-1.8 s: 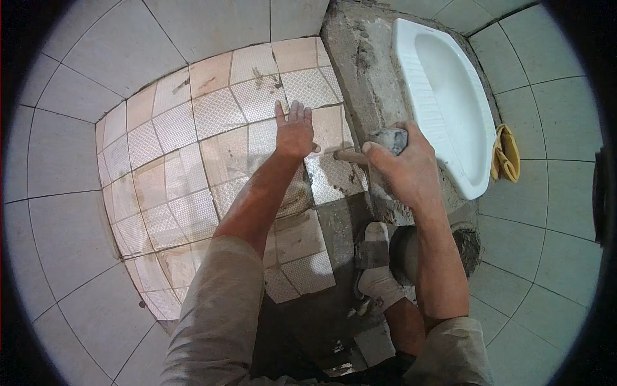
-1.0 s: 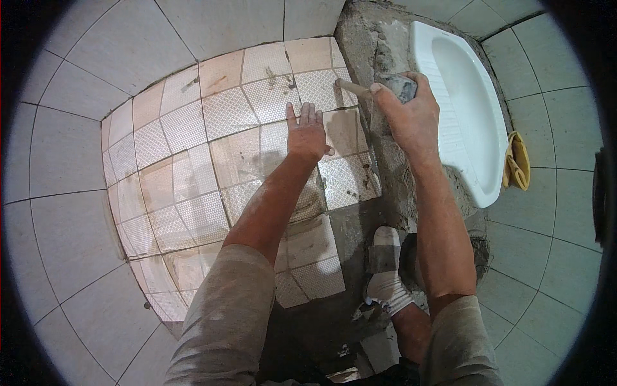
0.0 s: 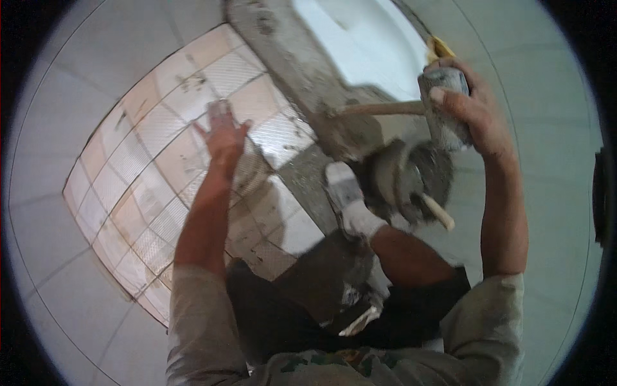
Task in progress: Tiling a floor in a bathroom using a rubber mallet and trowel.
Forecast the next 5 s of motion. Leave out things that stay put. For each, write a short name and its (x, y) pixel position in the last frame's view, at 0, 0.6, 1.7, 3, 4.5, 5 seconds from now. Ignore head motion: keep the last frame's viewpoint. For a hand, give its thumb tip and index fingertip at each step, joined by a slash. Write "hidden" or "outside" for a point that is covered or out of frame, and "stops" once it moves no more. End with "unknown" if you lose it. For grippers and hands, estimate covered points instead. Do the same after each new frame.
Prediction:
rubber mallet with wooden handle: (432, 108) (448, 283) (424, 258) (438, 268) stops
left hand: (249, 122)/(226, 103) (229, 171)/(206, 150) (213, 191)/(197, 175) (127, 223)/(134, 209) (228, 193)/(224, 187) (225, 190)/(223, 187)
right hand: (435, 97)/(430, 72) (449, 272)/(450, 259) (430, 255)/(443, 251) (446, 260)/(453, 256) (438, 204)/(444, 206) (429, 227)/(422, 235)

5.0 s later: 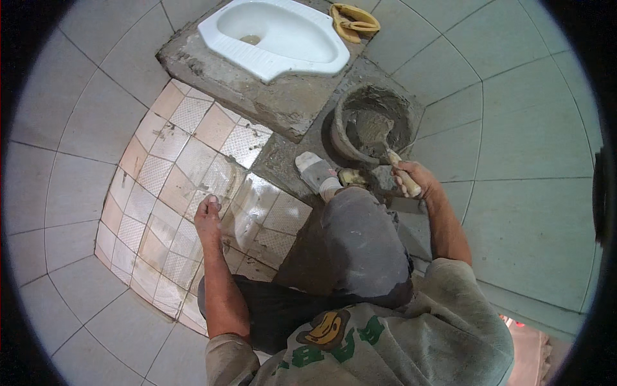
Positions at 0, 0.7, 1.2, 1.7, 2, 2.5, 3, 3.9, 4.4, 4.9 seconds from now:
pointed trowel with pale handle: (381, 141) (368, 162) (362, 163) (367, 202) (385, 215) (374, 146) (371, 202) (230, 125) (201, 131) (198, 127)
left hand: (212, 197)/(213, 197) (283, 160)/(281, 162) (340, 136)/(341, 150) (333, 136)/(331, 148) (340, 132)/(335, 144) (341, 129)/(339, 142) (342, 127)/(340, 142) (212, 181)/(220, 182) (216, 197)/(224, 198) (216, 198)/(222, 196)
right hand: (395, 162)/(393, 172) (358, 199)/(361, 206) (352, 201)/(356, 206) (361, 245)/(367, 249) (382, 256)/(388, 255) (380, 199)/(393, 188) (378, 249)/(388, 240) (273, 104)/(275, 92) (220, 102)/(219, 98) (211, 93)/(207, 91)

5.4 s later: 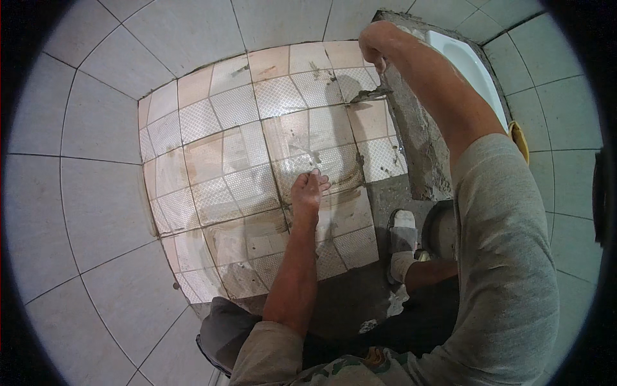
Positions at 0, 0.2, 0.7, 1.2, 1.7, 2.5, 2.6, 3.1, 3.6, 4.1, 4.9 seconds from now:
pointed trowel with pale handle: (372, 94) (373, 91) (379, 118) (374, 135) (372, 137) (376, 143) (382, 132) (389, 118) (394, 118) (376, 77) (480, 133)
cut pink and white floor tile: (351, 69) (351, 69) (351, 69) (351, 69) (351, 69) (351, 70) (352, 68) (358, 62) (364, 50) (367, 37) (316, 93)
left hand: (316, 168)/(319, 174) (312, 166)/(318, 174) (329, 163)/(334, 168) (323, 164)/(327, 170) (327, 106)/(324, 117) (334, 92)/(336, 95) (334, 92)/(335, 94) (346, 92)/(339, 79) (346, 57)/(345, 52) (349, 37)/(347, 33) (249, 86)/(248, 90)
right hand: (383, 71)/(386, 59) (382, 65)/(386, 59) (402, 126)/(407, 119) (386, 159)/(391, 156) (383, 167)/(391, 161) (385, 172)/(390, 163) (389, 162)/(394, 157) (395, 148)/(401, 143) (401, 154)/(405, 146) (378, 97)/(380, 93) (484, 191)/(490, 179)

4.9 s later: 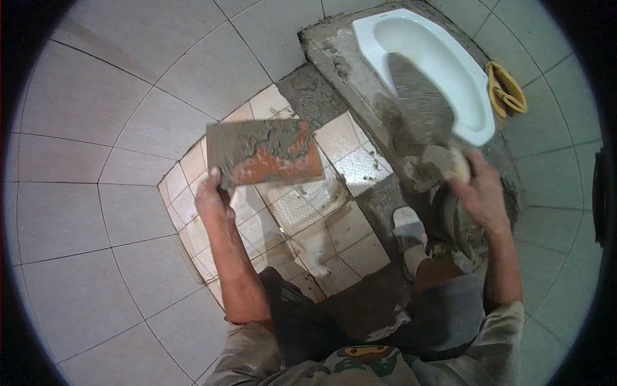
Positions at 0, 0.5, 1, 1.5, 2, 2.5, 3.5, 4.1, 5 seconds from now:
pointed trowel with pale handle: (427, 113) (506, 225) (481, 229) (472, 225) (480, 223) (516, 237) (341, 95) (325, 89) (320, 87)
cut pink and white floor tile: (264, 152) (285, 177) (279, 182) (279, 189) (287, 183) (402, 169) (272, 185) (233, 234) (236, 234)
left hand: (214, 169)/(216, 171) (237, 204)/(245, 200) (229, 211)/(237, 206) (234, 216)/(240, 213) (240, 212)/(246, 209) (344, 178)/(348, 178) (237, 211)/(239, 213) (206, 269)/(206, 263) (211, 270)/(212, 265)
right hand: (451, 176)/(461, 157) (518, 258)/(523, 250) (489, 238)/(491, 236) (480, 238)/(481, 237) (485, 255)/(486, 256) (509, 283)/(508, 280) (361, 119)/(366, 118) (344, 109)/(347, 106) (336, 106)/(341, 100)

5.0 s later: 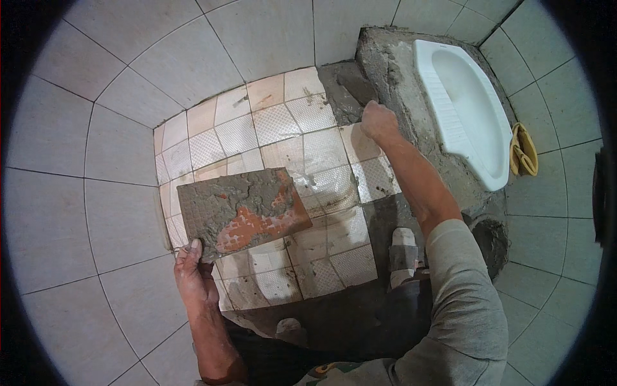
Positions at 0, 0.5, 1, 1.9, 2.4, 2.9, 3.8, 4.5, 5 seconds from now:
pointed trowel with pale handle: (361, 92) (488, 154) (472, 262) (474, 266) (495, 258) (372, 104) (395, 134) (359, 96) (361, 104)
cut pink and white floor tile: (242, 210) (251, 197) (262, 180) (253, 173) (250, 173) (216, 193) (246, 182) (221, 201) (236, 198)
left hand: (194, 242)/(196, 237) (194, 227)/(200, 220) (195, 205)/(205, 198) (197, 200)/(207, 193) (195, 202)/(204, 195) (168, 232)/(174, 222) (198, 214)/(205, 205) (180, 234)/(182, 229) (188, 232)/(191, 224)
right hand: (369, 115)/(374, 111) (494, 212)/(501, 204) (480, 272)/(483, 270) (479, 295)/(476, 296) (487, 298)/(487, 291) (375, 136)/(384, 128) (397, 170)/(407, 157) (364, 124)/(372, 116) (368, 132)/(376, 126)

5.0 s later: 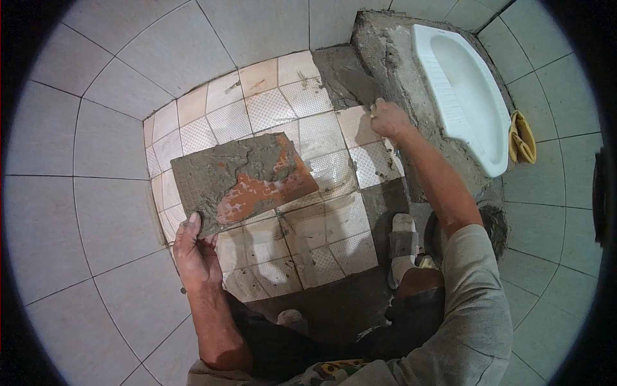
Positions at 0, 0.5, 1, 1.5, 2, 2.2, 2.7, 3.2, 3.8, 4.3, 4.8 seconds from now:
pointed trowel with pale handle: (365, 88) (372, 79) (357, 75) (352, 76) (351, 62) (357, 63) (450, 65) (491, 249) hidden hidden (473, 298)
cut pink and white floor tile: (243, 180) (245, 179) (248, 181) (247, 179) (238, 179) (243, 179) (265, 163) (276, 148) (289, 165) (323, 225) (353, 248)
left hand: (192, 218)/(195, 210) (196, 214)/(197, 209) (198, 213)/(201, 207) (197, 213)/(199, 206) (193, 217)/(195, 210) (197, 213)/(199, 209) (216, 193)/(220, 188) (228, 184)/(233, 177) (255, 188)/(255, 193) (323, 240)/(319, 234) (360, 272)/(363, 263)
right hand: (373, 116)/(380, 110) (375, 110)/(381, 105) (359, 107)/(364, 100) (356, 106)/(358, 100) (359, 95)/(363, 88) (364, 94)/(367, 90) (466, 127)/(469, 115) (500, 272)/(505, 273) (320, 125)/(347, 142) (345, 205)/(353, 233) (387, 248)/(381, 261)

